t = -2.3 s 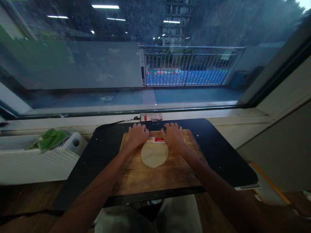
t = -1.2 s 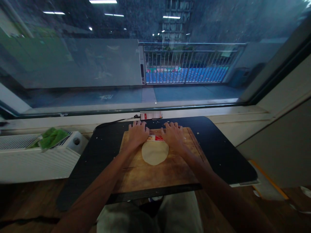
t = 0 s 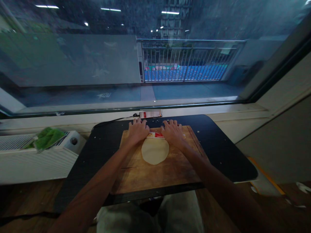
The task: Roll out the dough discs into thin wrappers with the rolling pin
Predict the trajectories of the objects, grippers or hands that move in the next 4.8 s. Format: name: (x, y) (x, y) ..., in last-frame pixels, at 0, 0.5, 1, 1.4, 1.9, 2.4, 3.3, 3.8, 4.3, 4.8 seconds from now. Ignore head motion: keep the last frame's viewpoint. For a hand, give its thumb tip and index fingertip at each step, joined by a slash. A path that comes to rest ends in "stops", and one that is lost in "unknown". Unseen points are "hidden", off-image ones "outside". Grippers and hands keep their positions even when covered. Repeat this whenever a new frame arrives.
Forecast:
rolling pin with red and white label: (155, 135) (155, 140) (156, 144) stops
left hand: (146, 125)/(145, 123) (146, 134)/(146, 130) (146, 140)/(149, 139) (149, 137)/(152, 139) (148, 139)/(151, 142) (151, 140)/(153, 142) (151, 140)/(152, 141) (152, 140)/(152, 142) (155, 142)/(154, 141) (155, 142)/(152, 141)
right hand: (163, 126)/(164, 124) (163, 133)/(163, 130) (161, 143)/(159, 140) (160, 143)/(159, 142) (159, 144)/(159, 141) (158, 145)/(158, 141) (159, 145)/(158, 140) (158, 145)/(159, 142) (158, 144)/(157, 142) (158, 144)/(156, 141)

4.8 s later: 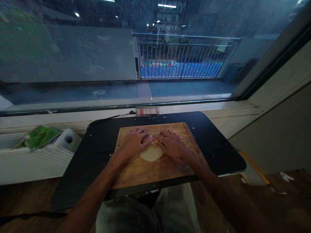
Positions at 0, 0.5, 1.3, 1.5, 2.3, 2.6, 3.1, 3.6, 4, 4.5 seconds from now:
rolling pin with red and white label: (152, 140) (152, 140) (152, 140) (153, 140) (153, 140) (153, 140) (152, 134) (152, 134) (152, 135) (152, 131)
left hand: (152, 138)/(149, 138) (152, 138)/(147, 138) (153, 138)/(154, 135) (155, 137)/(155, 136) (157, 136)/(157, 137) (144, 131)/(143, 130) (140, 125)/(140, 120) (142, 125)/(141, 119) (142, 126)/(142, 120) (142, 123)/(141, 122)
right hand: (155, 141)/(152, 137) (155, 141)/(154, 137) (156, 140)/(157, 138) (157, 139)/(158, 138) (157, 139)/(158, 139) (159, 137)/(159, 133) (161, 124)/(160, 119) (161, 126)/(160, 119) (161, 127)/(161, 121) (160, 124)/(160, 117)

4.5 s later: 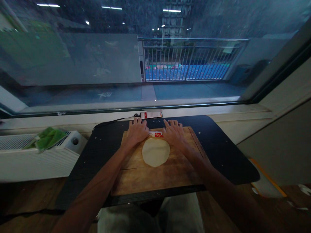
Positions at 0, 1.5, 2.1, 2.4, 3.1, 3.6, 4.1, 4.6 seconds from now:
rolling pin with red and white label: (155, 135) (156, 141) (156, 135) stops
left hand: (146, 126)/(145, 125) (146, 142)/(148, 138) (144, 134)/(149, 133) (145, 134)/(149, 134) (144, 136)/(148, 137) (148, 129)/(151, 129) (146, 130)/(147, 123) (147, 128)/(147, 122)
right hand: (164, 127)/(165, 120) (168, 144)/(163, 139) (169, 140)/(159, 131) (169, 140)/(159, 132) (167, 138)/(161, 135) (165, 130)/(161, 131) (166, 130)/(164, 123) (166, 130)/(165, 122)

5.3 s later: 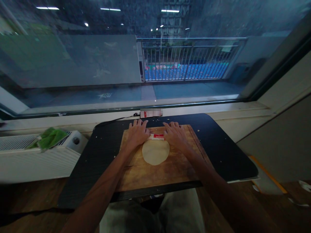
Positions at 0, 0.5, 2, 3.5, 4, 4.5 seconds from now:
rolling pin with red and white label: (156, 137) (156, 135) (156, 136) (155, 145) stops
left hand: (146, 128)/(146, 121) (147, 126)/(147, 120) (146, 128)/(144, 127) (149, 137)/(152, 139) (150, 138)/(154, 141) (153, 138)/(151, 146)
right hand: (166, 130)/(165, 123) (165, 128)/(165, 121) (165, 129)/(165, 125) (164, 145)/(160, 141) stops

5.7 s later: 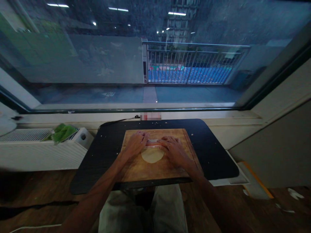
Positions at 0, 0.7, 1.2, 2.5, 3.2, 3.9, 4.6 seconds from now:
rolling pin with red and white label: (153, 145) (153, 145) (152, 142) (152, 140) (152, 140) (151, 137) (152, 137)
left hand: (149, 133)/(148, 141) (150, 132)/(148, 141) (138, 132)/(138, 134) (139, 130)/(139, 123) stops
right hand: (160, 145)/(157, 141) (160, 145)/(157, 140) (162, 134)/(160, 131) (162, 132)/(161, 124) (162, 132)/(161, 124) (159, 127)/(160, 122) (159, 127)/(160, 122)

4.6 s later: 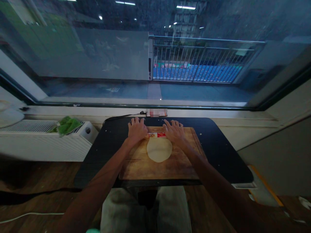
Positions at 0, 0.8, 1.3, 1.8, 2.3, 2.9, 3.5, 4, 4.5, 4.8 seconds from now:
rolling pin with red and white label: (156, 135) (157, 136) (157, 136) (157, 138) (156, 135) (158, 144) (159, 148) (158, 141) (159, 148) (160, 147)
left hand: (143, 125)/(143, 120) (144, 127)/(143, 122) (144, 128)/(143, 125) (144, 133)/(143, 131) (144, 127)/(142, 123) (147, 142)/(146, 137) (148, 143)/(146, 135) (148, 131)/(148, 126) (147, 145)/(147, 137) (149, 144)/(146, 136)
right hand: (165, 125)/(165, 120) (165, 127)/(165, 121) (166, 129)/(165, 122) (166, 131)/(166, 124) (163, 126)/(164, 120) (168, 139)/(168, 130) (170, 146)/(169, 137) (167, 134)/(167, 127) (167, 147)/(170, 137) (171, 144)/(169, 135)

